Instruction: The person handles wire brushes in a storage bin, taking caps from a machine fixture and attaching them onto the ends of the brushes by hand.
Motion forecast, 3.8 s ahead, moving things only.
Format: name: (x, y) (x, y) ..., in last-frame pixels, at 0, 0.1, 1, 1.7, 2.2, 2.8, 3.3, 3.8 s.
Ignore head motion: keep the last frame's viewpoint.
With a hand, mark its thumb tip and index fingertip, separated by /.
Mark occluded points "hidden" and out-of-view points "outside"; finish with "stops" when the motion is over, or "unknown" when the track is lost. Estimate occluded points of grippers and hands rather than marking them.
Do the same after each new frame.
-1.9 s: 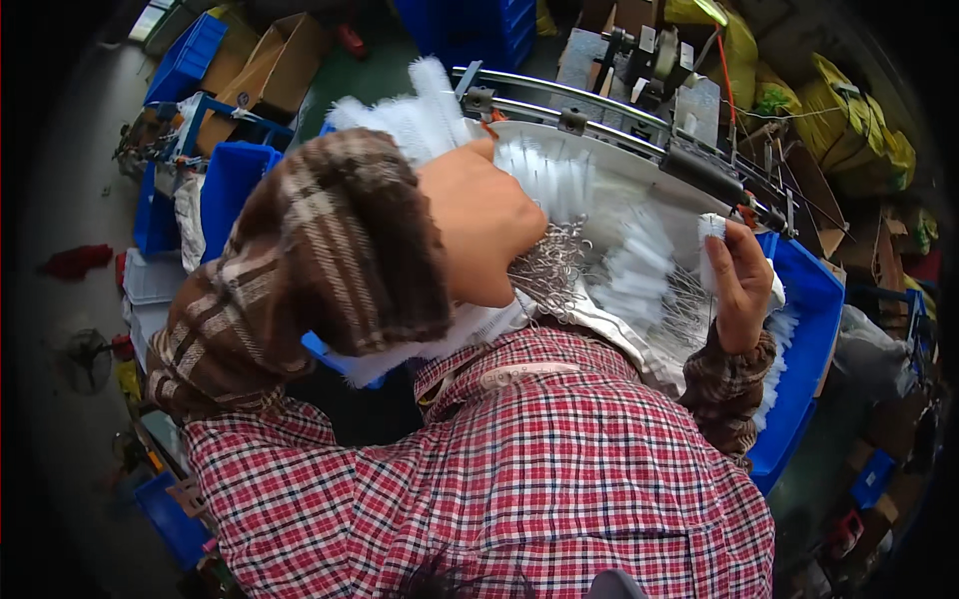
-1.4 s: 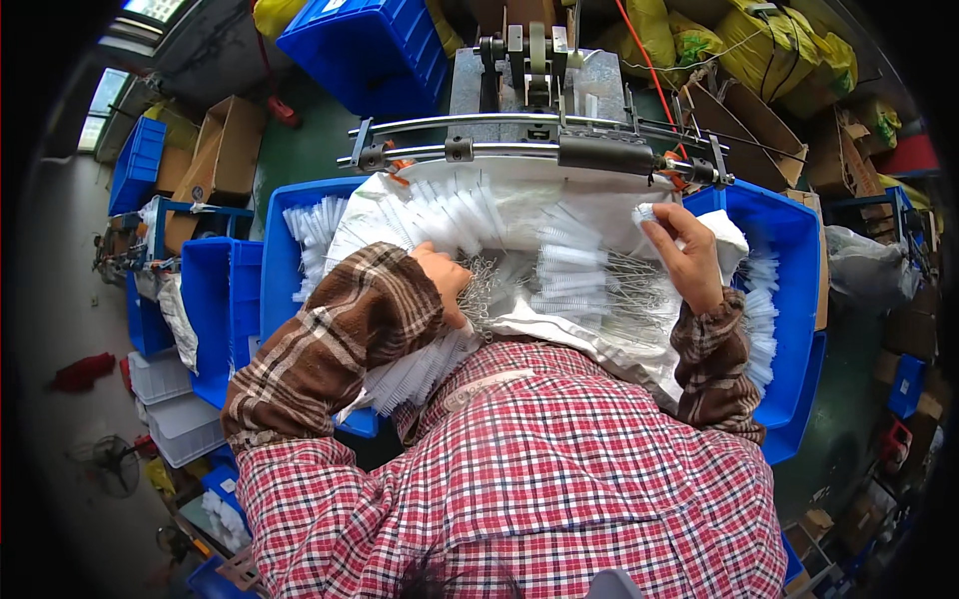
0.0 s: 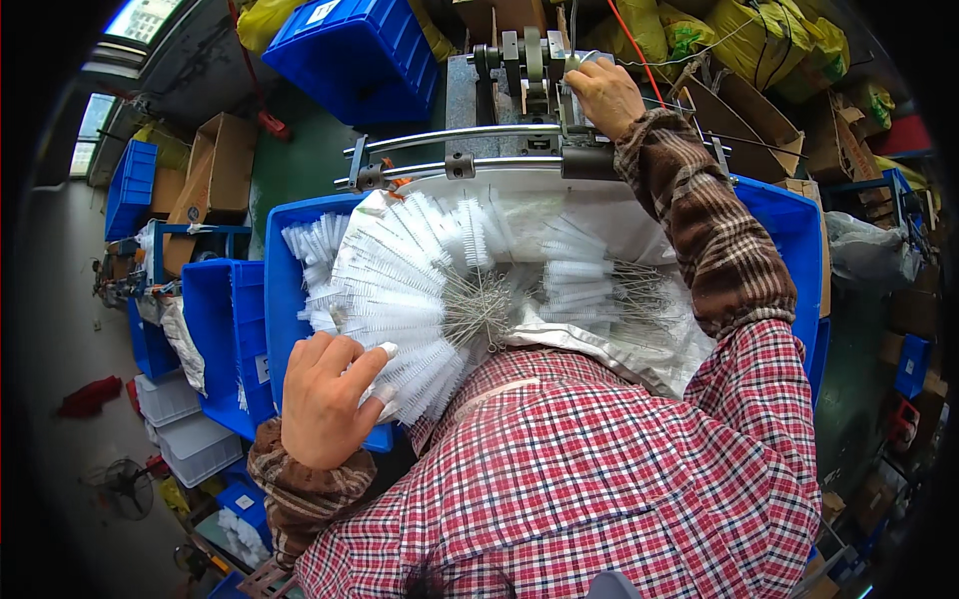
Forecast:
sliding machine carriage with black sleeve: (602, 162) (602, 162) (591, 162) (607, 164) (605, 164) (603, 165) (603, 165) (582, 162)
white wire brush: hidden hidden (395, 353) (389, 314) (539, 159) (571, 86) stops
left hand: (376, 394)/(384, 355) (375, 393)/(382, 357) (341, 383)/(341, 369) (313, 329)/(309, 311) (518, 154)/(525, 142) (385, 306)/(395, 278) (382, 303)/(388, 288) (344, 319)/(349, 306)
right hand: (578, 88)/(569, 83) (577, 85)/(566, 80) (600, 117)/(610, 95) (630, 98)/(633, 90) (551, 181)/(539, 149) (578, 90)/(566, 84) (582, 92)/(569, 81) (594, 115)/(608, 99)

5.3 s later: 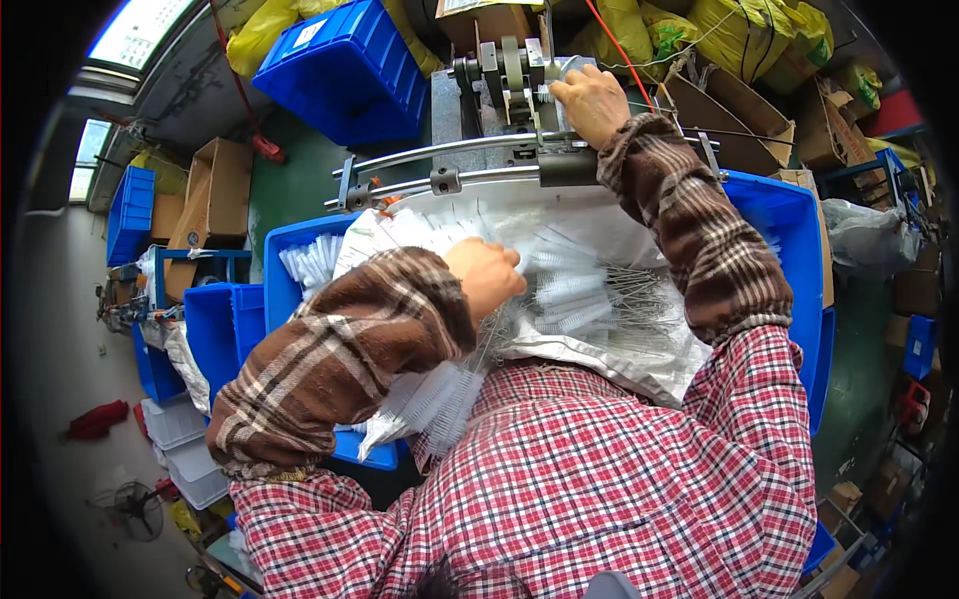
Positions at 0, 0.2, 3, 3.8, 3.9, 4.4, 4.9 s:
sliding machine carriage with black sleeve: (584, 168) (584, 168) (584, 168) (584, 168) (593, 168) (512, 172) (594, 168)
white wire brush: hidden hidden (554, 92) (568, 92) (570, 91) (495, 97) (571, 91)
white wire brush: hidden hidden hidden hidden hidden (436, 428) (471, 304)
left hand: (489, 282)/(509, 281) (484, 303)/(492, 301) (422, 440)/(459, 405) (435, 451)/(443, 444) (436, 451)/(444, 444) (417, 472)/(417, 466) (415, 313)/(416, 293)
right hand: (563, 100)/(557, 96) (564, 98)/(555, 95) (569, 97)/(558, 92) (590, 108)/(582, 82) (603, 118)/(607, 87) (532, 119)/(545, 106) (616, 98)/(617, 91)

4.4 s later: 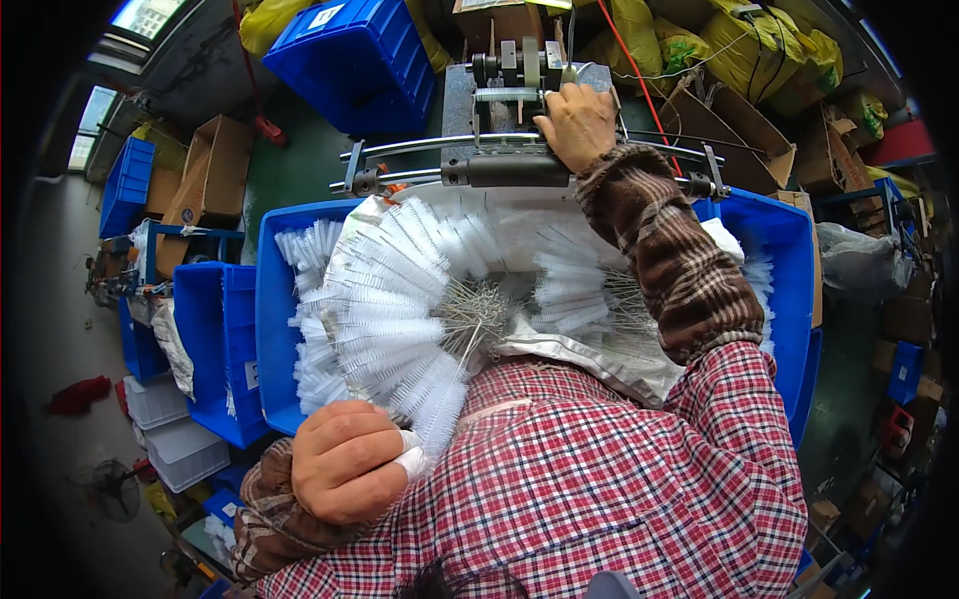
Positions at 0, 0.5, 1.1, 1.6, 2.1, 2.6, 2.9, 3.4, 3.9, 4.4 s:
sliding machine carriage with black sleeve: (518, 171) (597, 173) (595, 173) (594, 173) (594, 173) (548, 170) (532, 173) (602, 173) stops
white wire brush: (506, 96) (581, 96) hidden hidden hidden hidden hidden hidden hidden hidden
white wire brush: (433, 419) (479, 294) (532, 182) (566, 93) (570, 95) (533, 94) (519, 95) (606, 112) hidden hidden
white wire brush: hidden hidden hidden hidden (400, 335) (353, 324) (310, 320) (459, 253) (554, 102) (567, 94)
left hand: (411, 465)/(412, 458) (421, 300)/(424, 279) (499, 192)/(498, 181) (368, 343)/(372, 317) (346, 346)/(350, 328) (289, 336)/(293, 320) (242, 334)/(240, 319) (395, 229)/(407, 214) (447, 264)/(461, 221) (390, 391)/(418, 360)
right hand: (541, 120)/(554, 109) (625, 107)/(626, 100) (556, 209)/(541, 178) (575, 100)/(570, 97) (586, 111)/(578, 87) (561, 123)/(575, 109) (551, 123)/(565, 110) (649, 131)/(647, 124) (563, 118)/(561, 110) (582, 101)/(569, 94)

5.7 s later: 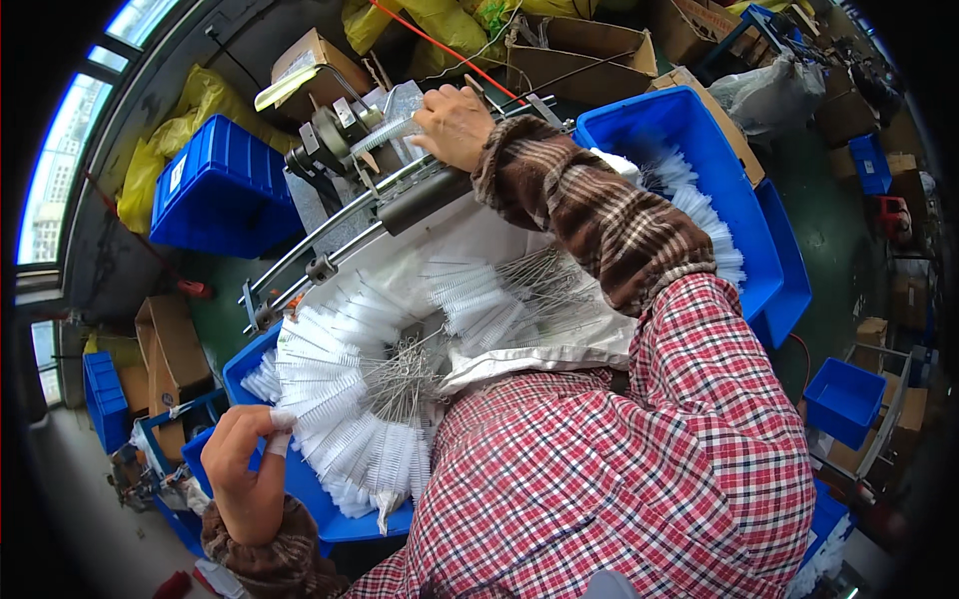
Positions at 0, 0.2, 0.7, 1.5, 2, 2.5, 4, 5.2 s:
sliding machine carriage with black sleeve: (426, 199) (449, 189) (451, 188) (454, 185) (406, 212) (452, 186) (459, 181) (433, 197)
white wire brush: (384, 135) (408, 127) hidden hidden hidden hidden hidden hidden
white wire brush: (327, 404) (360, 359) (346, 264) (398, 129) (356, 154) (398, 129) hidden hidden
white wire brush: hidden hidden hidden hidden (329, 411) (295, 430) (391, 131) (379, 141)
left hand: (282, 436)/(279, 425) (307, 392)/(305, 378) (313, 324)/(310, 290) (305, 432)/(294, 412) (294, 440)/(291, 431) (247, 459)/(240, 449) (339, 471)/(332, 448) (275, 486)/(265, 473)
right hand: (415, 135)/(421, 122) (451, 107)/(448, 104) (367, 250)/(353, 241) (421, 131)/(403, 114) (397, 161)/(395, 140) (434, 120)/(437, 109) (406, 129)/(389, 130) (417, 142)/(422, 128)

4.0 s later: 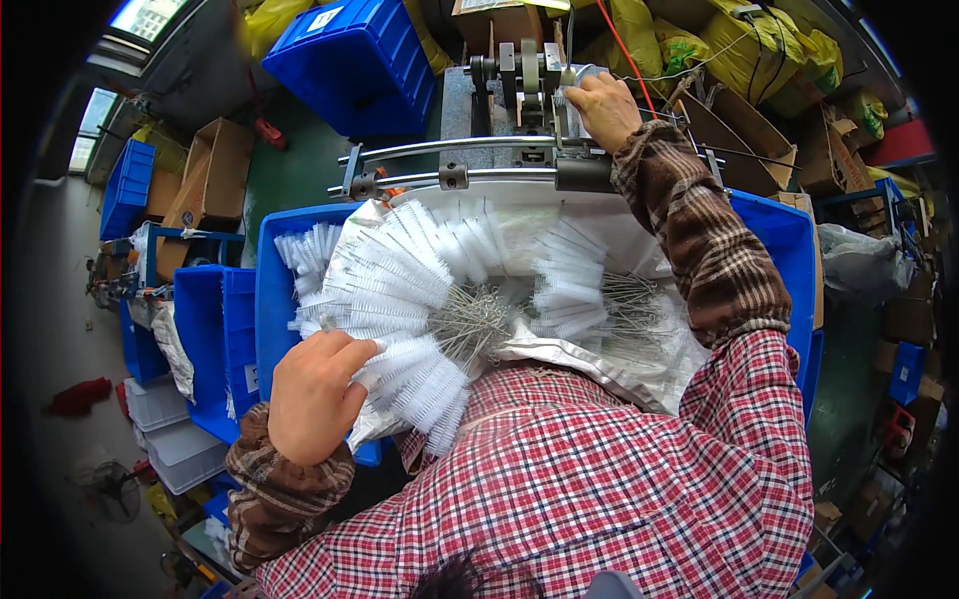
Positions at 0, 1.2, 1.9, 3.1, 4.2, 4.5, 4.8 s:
sliding machine carriage with black sleeve: (599, 175) (572, 175) hidden (604, 175) stops
white wire brush: hidden (360, 353) (503, 200) (582, 97) (599, 103) hidden hidden
white wire brush: hidden hidden hidden hidden (413, 251) (519, 190) (571, 103)
left hand: (361, 379)/(370, 352) (295, 364)/(295, 344) (460, 208)/(473, 182) (353, 259)/(354, 239) (342, 230)/(346, 196) (485, 176)/(485, 152) (404, 270)/(416, 232)
right hand: (581, 103)/(564, 95) (588, 120)/(598, 111) (529, 193)/(519, 178) (611, 123)/(618, 93) (644, 120)/(641, 115) (556, 202)/(534, 169) (576, 111)/(575, 107)

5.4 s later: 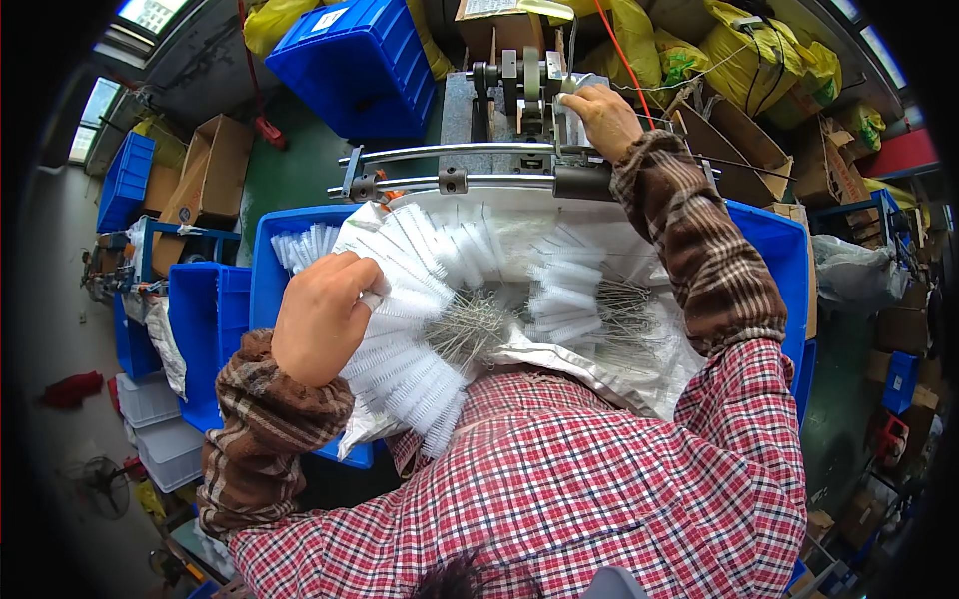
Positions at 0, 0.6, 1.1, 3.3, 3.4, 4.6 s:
sliding machine carriage with black sleeve: (596, 183) (536, 180) (594, 183) (535, 183) (545, 183) (595, 183)
white wire brush: (566, 105) (523, 104) (578, 107) hidden hidden hidden
white wire brush: hidden (396, 295) (446, 275) (523, 106) (531, 106) hidden
white wire brush: hidden hidden hidden (472, 263) (470, 262) (561, 104)
left hand: (363, 301)/(368, 287) (337, 292)/(344, 277) (394, 255)/(401, 245) (415, 243)/(423, 233) (414, 242)/(424, 233) (359, 302)/(363, 280)
right hand: (577, 112)/(562, 99) (555, 133)/(565, 114) (610, 124)/(615, 115) (554, 133)/(566, 117) (561, 134)/(573, 118) (572, 113)/(560, 107)

